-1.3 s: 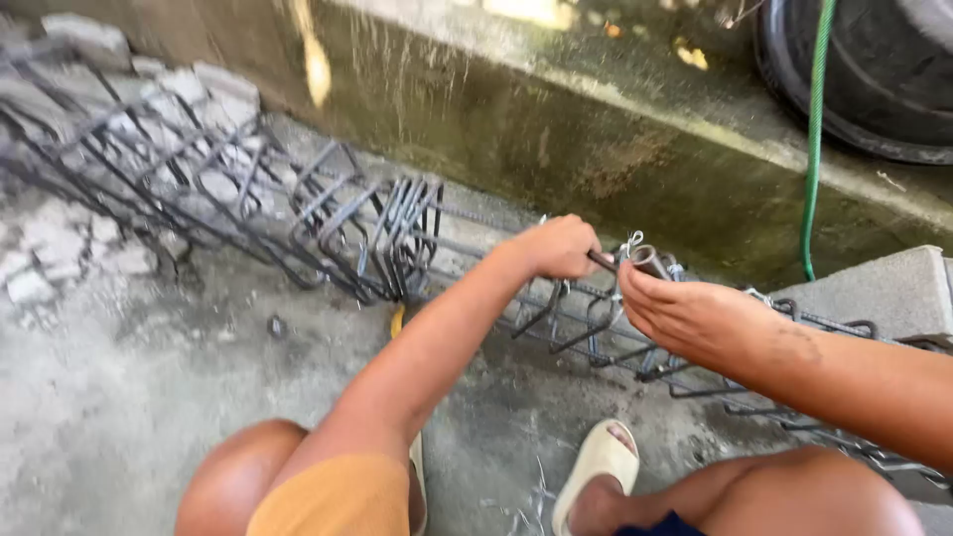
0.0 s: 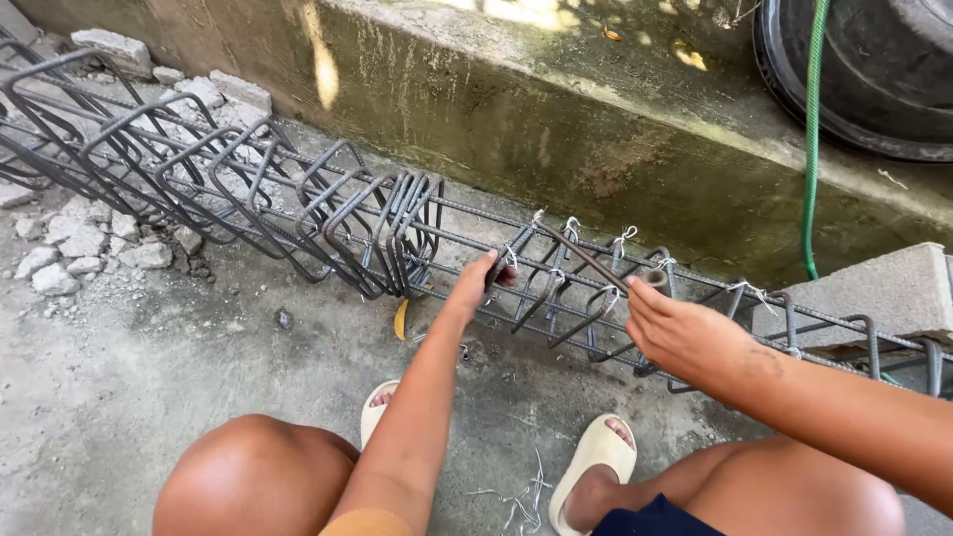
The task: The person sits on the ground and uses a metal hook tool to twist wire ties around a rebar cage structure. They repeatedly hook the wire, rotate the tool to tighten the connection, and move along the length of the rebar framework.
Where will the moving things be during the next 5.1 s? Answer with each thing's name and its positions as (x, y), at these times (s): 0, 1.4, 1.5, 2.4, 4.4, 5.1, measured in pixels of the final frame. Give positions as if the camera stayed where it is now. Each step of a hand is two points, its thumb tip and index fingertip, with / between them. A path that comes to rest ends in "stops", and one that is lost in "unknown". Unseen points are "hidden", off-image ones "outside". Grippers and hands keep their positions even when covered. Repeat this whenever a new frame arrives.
metal hook tool with T-handle: (596, 264) (463, 271) (495, 309) (538, 300) (554, 135) (617, 209)
silver wire tie: (536, 220) (541, 208) (542, 207) (543, 219) (542, 228) (547, 250)
left hand: (494, 247)/(513, 272) (523, 267)/(527, 294) (519, 262)/(526, 287) (532, 272)/(532, 295) stops
right hand: (656, 332)/(639, 312) (485, 268)/(472, 234) (505, 295)/(518, 279) (537, 364)/(527, 350) (540, 54)/(552, 69) (655, 167)/(676, 179)

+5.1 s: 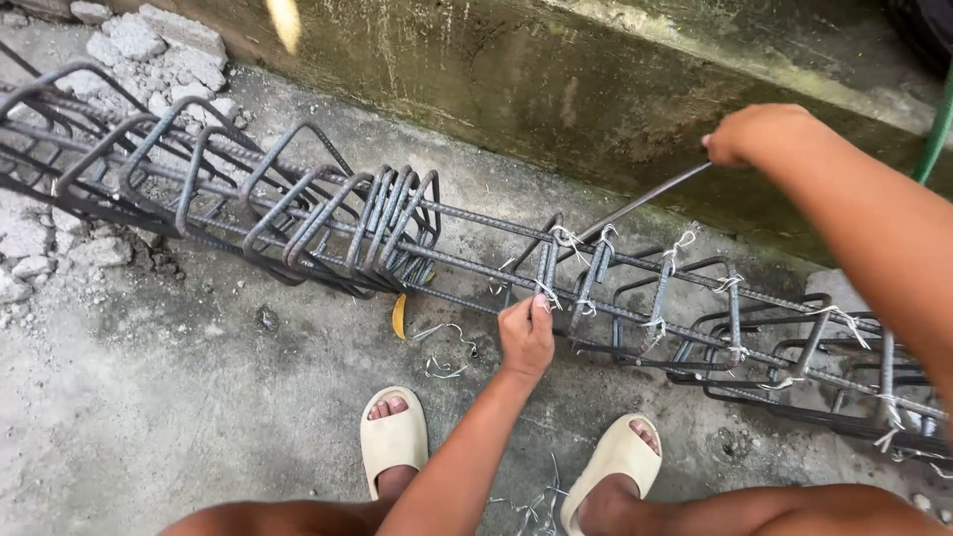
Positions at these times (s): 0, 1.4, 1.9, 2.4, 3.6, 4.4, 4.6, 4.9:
metal hook tool with T-handle: (655, 192) (621, 355) (619, 364) (633, 280) (701, 160) (755, 258) (756, 365) (804, 445)
silver wire tie: (566, 240) (564, 233) (564, 237) (563, 254) (547, 236) stops
left hand: (541, 302)/(544, 320) (535, 287)/(538, 312) (548, 291)/(546, 311) (537, 287)/(541, 311) (536, 290)/(536, 317) (540, 292)/(539, 317) (530, 293)/(539, 315) (495, 269)/(496, 276)
right hand: (711, 141)/(736, 153) (648, 456)/(686, 434) (657, 448)/(646, 476) (584, 309)/(655, 351) (828, 7)/(795, 27) (945, 213)/outside (878, 419)/(892, 333) outside/(913, 490)

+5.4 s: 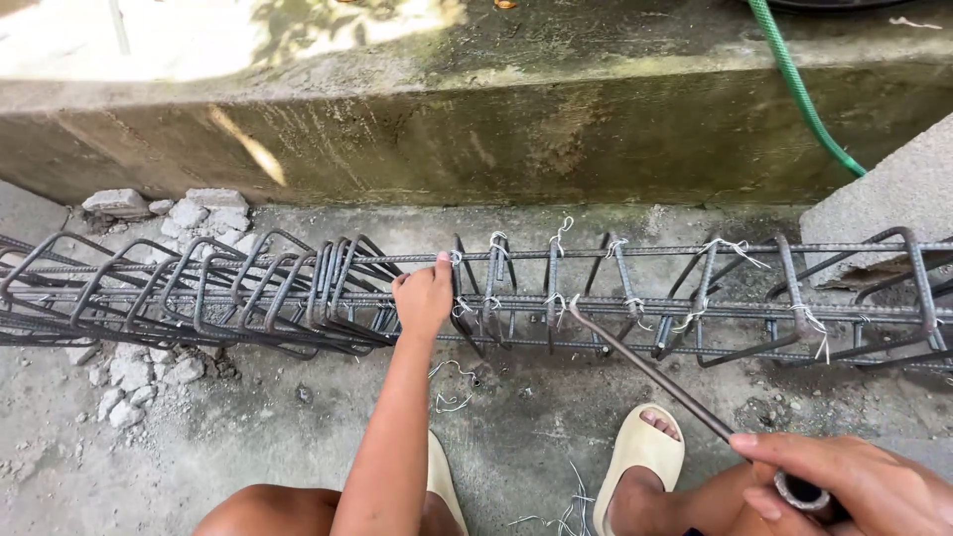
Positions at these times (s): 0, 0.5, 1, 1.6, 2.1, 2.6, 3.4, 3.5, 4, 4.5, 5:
metal hook tool with T-handle: (677, 392) (677, 411) (693, 418) (663, 391) (649, 391) (664, 401) (596, 446) (593, 474) (561, 425) (564, 442) (577, 444)
rectangular rebar stirrup: hidden hidden hidden hidden hidden hidden hidden (369, 284) (380, 294) (411, 303) (410, 296)
left hand: (443, 257)/(441, 291) (445, 257)/(457, 277) (440, 259)/(443, 287) (478, 327)/(448, 342) (477, 326)/(462, 349) (469, 323)/(452, 349) (431, 345)/(410, 334) (395, 318)/(376, 318) (356, 315)/(346, 314) (395, 312)/(384, 311) (392, 325)/(389, 343)
right hand: (756, 511)/(746, 443) (758, 515)/(752, 453) outside/(764, 466) (736, 487)/(730, 420) (717, 482)/(707, 419) (729, 489)/(715, 424) (652, 508)/(607, 470) (645, 474)/(606, 453) (603, 465)/(579, 435) (615, 479)/(585, 445) (634, 479)/(593, 444)

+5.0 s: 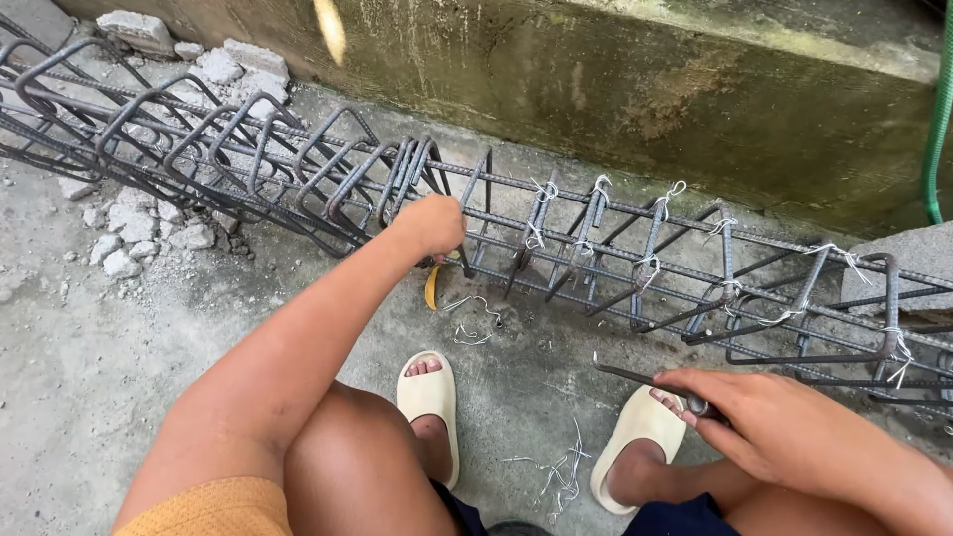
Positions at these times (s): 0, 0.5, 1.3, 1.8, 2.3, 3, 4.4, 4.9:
metal hook tool with T-handle: (648, 381) (647, 376) (635, 377) (648, 376) (650, 378) (651, 375) (556, 225) (588, 184)
rectangular rebar stirrup: (476, 208) (477, 211) (485, 211) (485, 211) (494, 217) (499, 215) (517, 215) (515, 212)
left hand: (453, 233)/(445, 251) (457, 220)/(436, 235) (479, 226)/(459, 246) (469, 229)/(451, 245) (477, 230)/(458, 246) (504, 187)/(477, 201) (528, 245)/(517, 254) (533, 256)/(535, 255)
right hand: (705, 424)/(663, 385) (707, 422)/(669, 384) (690, 420)/(654, 384) (708, 423)/(671, 381) (702, 416)/(663, 372) (700, 420)/(662, 378) (559, 287)/(561, 305) (573, 283)/(571, 311)

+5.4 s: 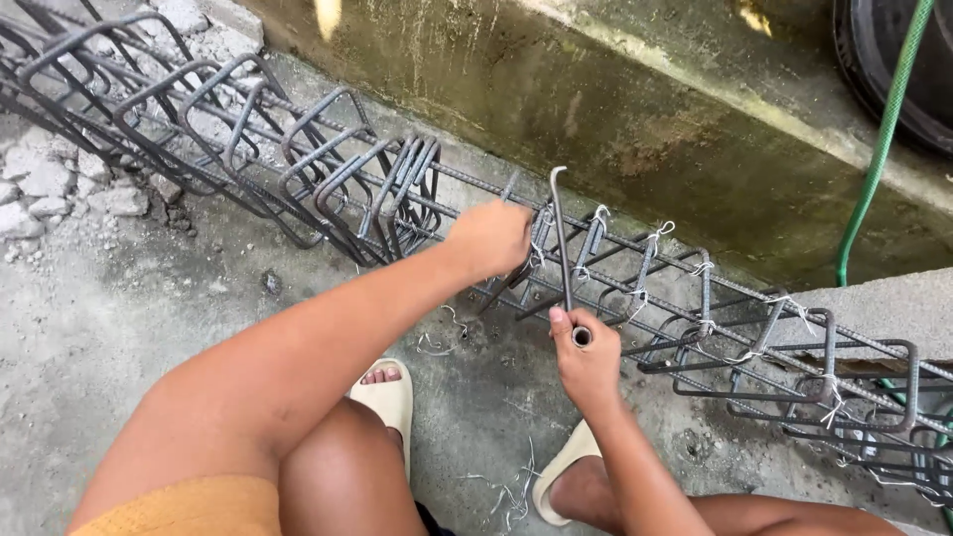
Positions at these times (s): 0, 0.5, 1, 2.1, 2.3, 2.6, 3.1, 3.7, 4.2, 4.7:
metal hook tool with T-handle: (563, 253) (560, 248) (561, 246) (563, 227) (557, 219) (552, 219) (579, 251) (577, 262) (578, 262) (566, 267)
left hand: (521, 230)/(512, 239) (514, 212)/(527, 206) (500, 226)/(514, 224) (505, 232)/(520, 229) (507, 233)/(521, 231) (508, 232)/(520, 231) (511, 229)/(521, 230) (511, 230)/(523, 230) (507, 227)/(505, 221) (498, 207)/(502, 214)
right hand: (555, 311)/(553, 338) (560, 305)/(557, 334) (553, 307)/(555, 335) (552, 285)/(562, 304) (544, 292)/(552, 311) (542, 287)/(554, 304) (563, 337)/(569, 361) (568, 334)/(586, 353) (585, 328)/(606, 348) (583, 336)/(612, 353)

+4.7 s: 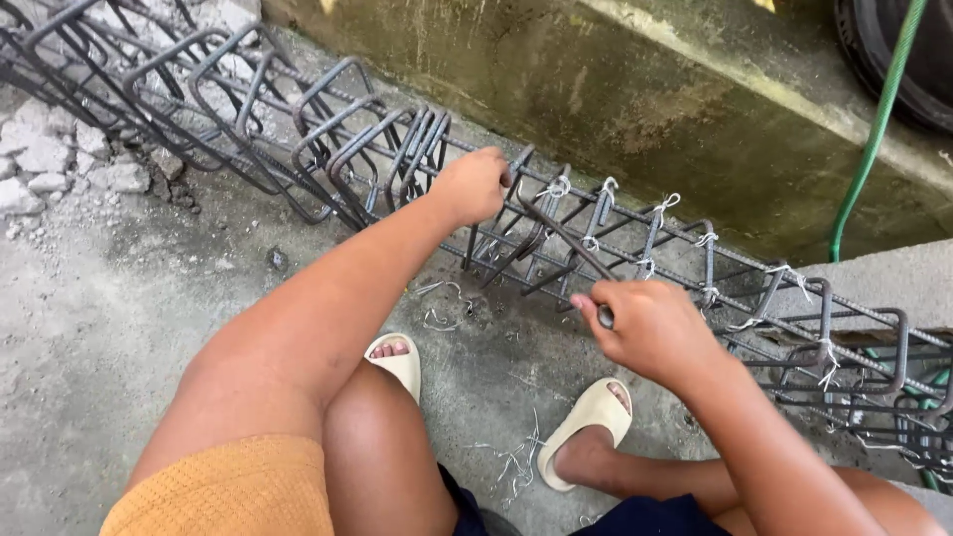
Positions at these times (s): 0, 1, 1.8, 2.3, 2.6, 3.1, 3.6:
metal hook tool with T-handle: (566, 238) (585, 219) (696, 245) (696, 261) (706, 280) (731, 369) (727, 360)
rectangular rebar stirrup: (500, 201) (501, 203) (484, 187) stops
left hand: (496, 185)/(500, 192) (495, 184)/(507, 189) (538, 228)/(512, 257) (539, 223)/(526, 240) (546, 236)/(511, 258) (531, 365)/(527, 364) (522, 419)/(529, 412)
right hand: (583, 304)/(610, 320) (592, 292)/(627, 316) (753, 331)/(769, 347) (751, 354)/(766, 366) (768, 365)/(779, 373) (761, 418)/(758, 399) (752, 407)/(751, 394)

